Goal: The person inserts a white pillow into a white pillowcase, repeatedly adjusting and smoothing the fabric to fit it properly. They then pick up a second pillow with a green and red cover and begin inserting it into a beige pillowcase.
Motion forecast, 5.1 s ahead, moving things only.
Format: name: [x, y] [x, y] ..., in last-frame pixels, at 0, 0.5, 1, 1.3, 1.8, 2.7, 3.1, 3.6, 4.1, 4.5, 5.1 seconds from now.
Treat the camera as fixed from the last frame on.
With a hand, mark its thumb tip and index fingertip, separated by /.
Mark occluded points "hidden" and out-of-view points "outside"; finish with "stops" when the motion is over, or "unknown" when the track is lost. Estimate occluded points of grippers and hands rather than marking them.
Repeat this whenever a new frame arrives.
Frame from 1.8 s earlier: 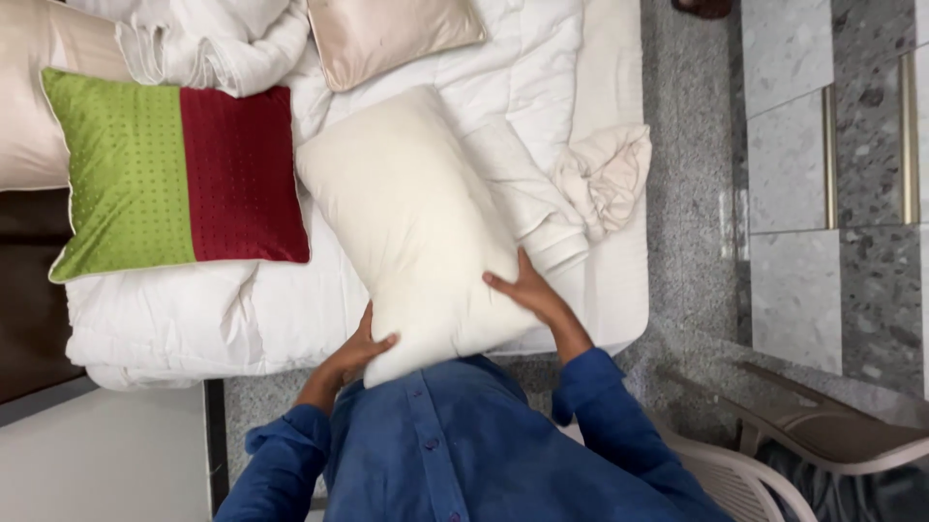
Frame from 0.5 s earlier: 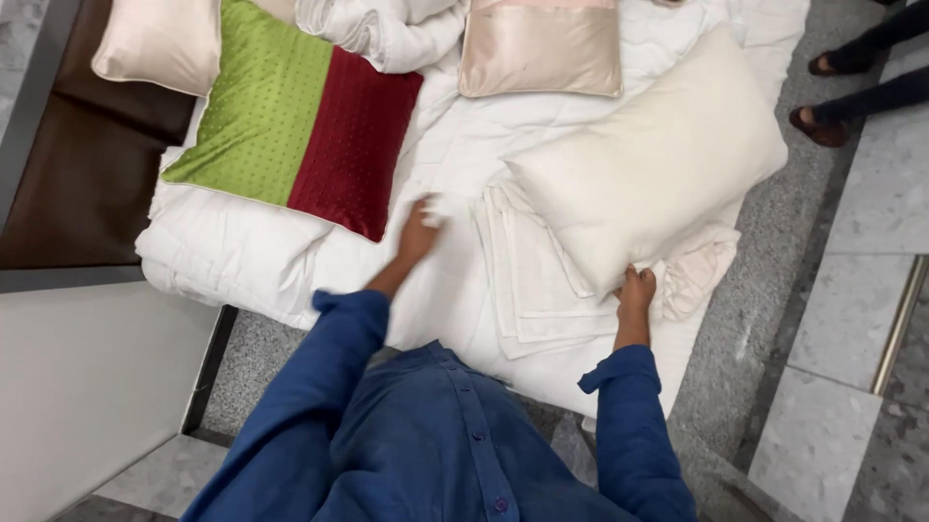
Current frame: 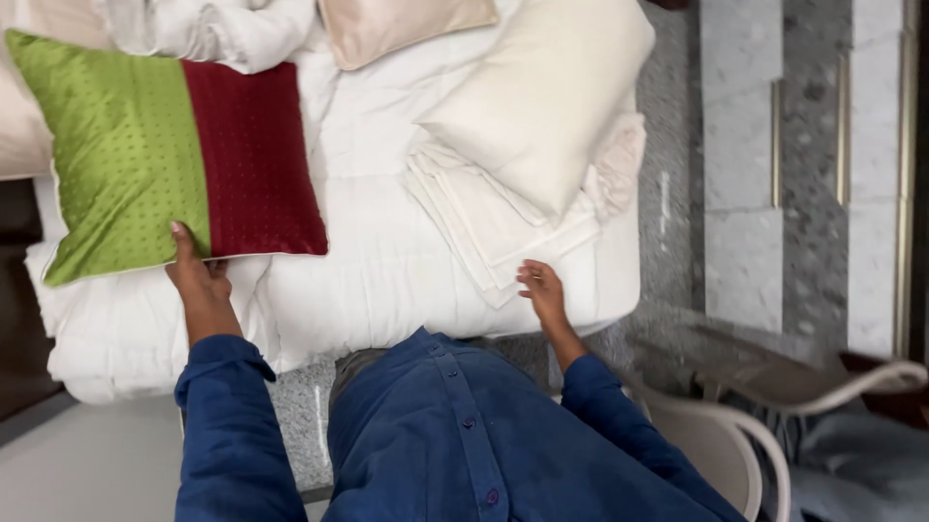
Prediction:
green and red cushion cover with cream satin back: [181, 160] [179, 114] [406, 250] [410, 252] [423, 253] [421, 249] stops
left hand: [176, 222]/[180, 233] [194, 135]/[156, 130] [389, 308]/[397, 307] [384, 300]/[386, 272] [338, 253]/[325, 246] [436, 304]/[441, 306] [443, 319]/[439, 308] [447, 311]/[446, 307] [459, 334]/[460, 320] [460, 331]/[449, 321] [486, 306]/[470, 300]
right hand: [524, 273]/[525, 261] [480, 281]/[477, 273] [478, 258]/[474, 250] [462, 288]/[492, 278] [464, 316]/[478, 314] [467, 309]/[469, 316] [453, 306]/[456, 311] [469, 308]/[468, 312] [461, 331]/[468, 318] [466, 330]/[464, 330] [486, 297]/[476, 302]

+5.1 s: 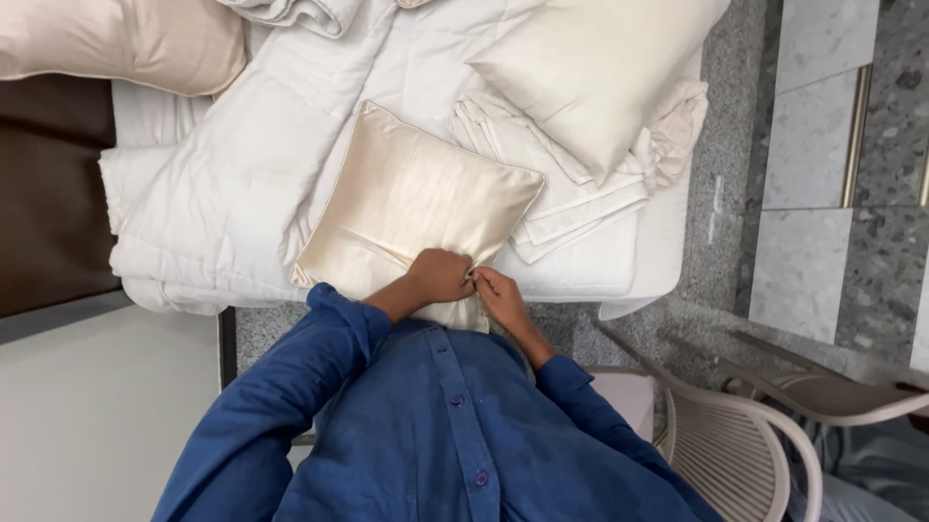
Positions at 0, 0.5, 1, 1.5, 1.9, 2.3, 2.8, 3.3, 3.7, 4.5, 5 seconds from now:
green and red cushion cover with cream satin back: [417, 210] [428, 194] [427, 188] [435, 187] [438, 192] [440, 197] [412, 176] [377, 137] [386, 111] [443, 100] [421, 102]
left hand: [475, 283]/[460, 274] [482, 213]/[472, 215] [468, 218]/[458, 221] [358, 222]/[351, 228] [363, 220]/[349, 229] [397, 252]/[360, 230] [376, 244]/[358, 265] [375, 203]/[350, 209] [384, 212]/[378, 182] [394, 175]/[403, 140] [387, 195]/[404, 168]
right hand: [476, 274]/[467, 278] [484, 218]/[479, 208] [491, 220]/[489, 206] [499, 222]/[502, 199] [484, 242]/[513, 218] [464, 260]/[503, 259] [445, 215]/[452, 219] [377, 228]/[404, 214] [395, 222]/[407, 196] [399, 213]/[430, 165] [394, 215]/[408, 162]

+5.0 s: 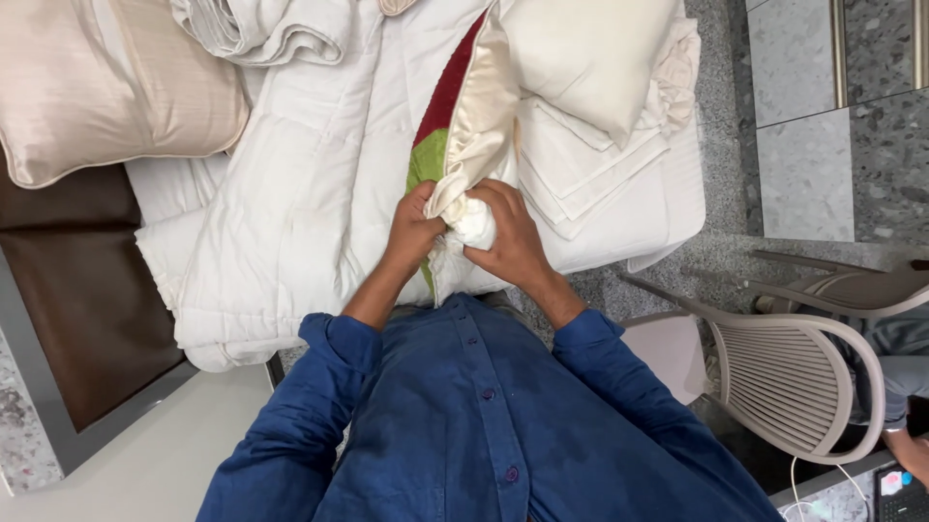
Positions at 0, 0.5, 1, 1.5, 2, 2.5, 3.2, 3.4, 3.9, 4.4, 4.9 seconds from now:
green and red cushion cover with cream satin back: [464, 128] [459, 128] [466, 133] [458, 130] [452, 146] [459, 148] [439, 163] [446, 144] [477, 128] [476, 120] [479, 135]
small white cushion insert: [472, 222] [469, 217] [469, 241] [474, 234] [471, 234] [471, 238] [465, 215] [447, 212] [464, 186] [469, 180] [457, 190]
left hand: [447, 223]/[458, 194] [421, 199]/[426, 166] [440, 197]/[453, 191] [441, 223]/[443, 185] [436, 223]/[437, 180] [421, 227]/[434, 200] [444, 252]/[441, 197] [459, 249]/[441, 181] [489, 213]/[466, 153] [523, 224]/[515, 143] [500, 207]/[504, 172]
right hand: [465, 244]/[471, 192] [498, 242]/[481, 229] [490, 212]/[490, 162] [482, 180]/[459, 147] [483, 164]/[466, 151] [483, 176]/[471, 114] [492, 147]/[495, 144] [505, 171]/[509, 170] [546, 157]/[572, 113] [557, 154]/[545, 154] [548, 178]/[569, 151]

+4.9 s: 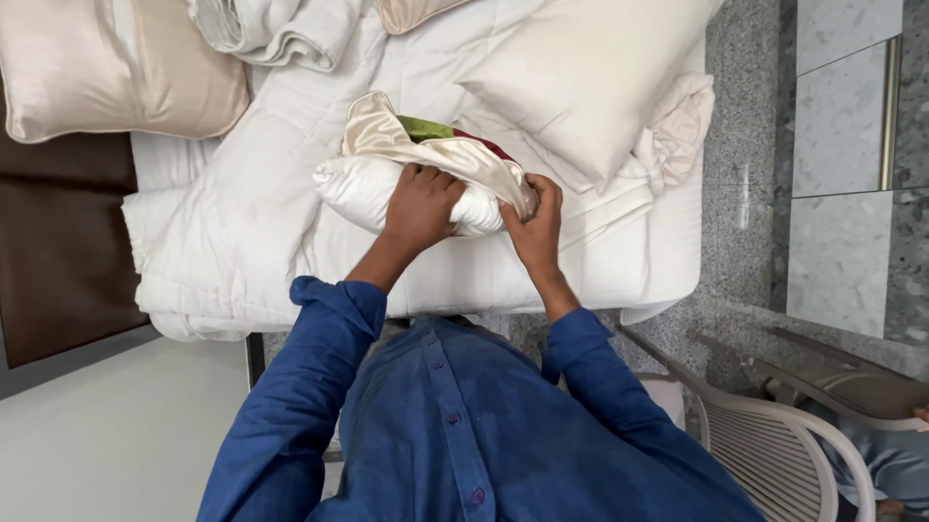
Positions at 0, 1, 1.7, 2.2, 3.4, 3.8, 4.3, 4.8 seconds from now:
green and red cushion cover with cream satin back: [438, 149] [413, 174] [442, 178] [459, 162] [471, 173] [490, 153] [471, 173] [482, 177]
small white cushion insert: [411, 199] [387, 230] [422, 236] [439, 229] [463, 256] [474, 252] [478, 278] [444, 271]
left hand: [452, 222]/[459, 188] [439, 252]/[445, 199] [449, 266]/[464, 231] [419, 234]/[409, 186] [499, 223]/[505, 184] [496, 167]/[509, 182] [463, 243]/[460, 207] [424, 214]/[420, 185]
right hand: [504, 201]/[527, 177] [477, 230]/[500, 195] [525, 212]/[533, 199] [553, 216]/[558, 201] [518, 237]/[538, 208] [542, 236]/[553, 202] [489, 242]/[477, 216] [451, 282]/[457, 241]

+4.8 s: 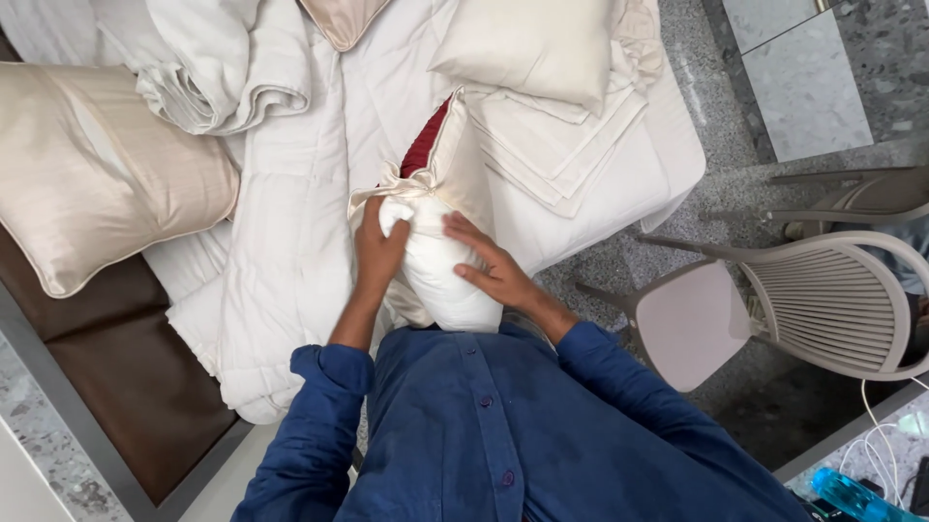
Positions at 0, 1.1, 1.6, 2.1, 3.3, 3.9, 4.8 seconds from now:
green and red cushion cover with cream satin back: [438, 162] [437, 155] [445, 134] [509, 182] [507, 203] [511, 204] [513, 189]
small white cushion insert: [443, 264] [432, 253] [448, 230] [461, 230] [444, 254] [449, 256] [455, 246]
left hand: [401, 220]/[386, 195] [404, 208]/[376, 187] [475, 296]/[407, 218] [503, 287]/[495, 213] [482, 249]/[474, 204] [477, 247]/[468, 244] [493, 233]/[486, 229]
right hand: [452, 270]/[441, 231] [470, 271]/[477, 271] [497, 257]/[492, 247] [524, 202]/[520, 188] [495, 228]/[495, 214] [519, 209]/[525, 196] [508, 193]/[515, 190]

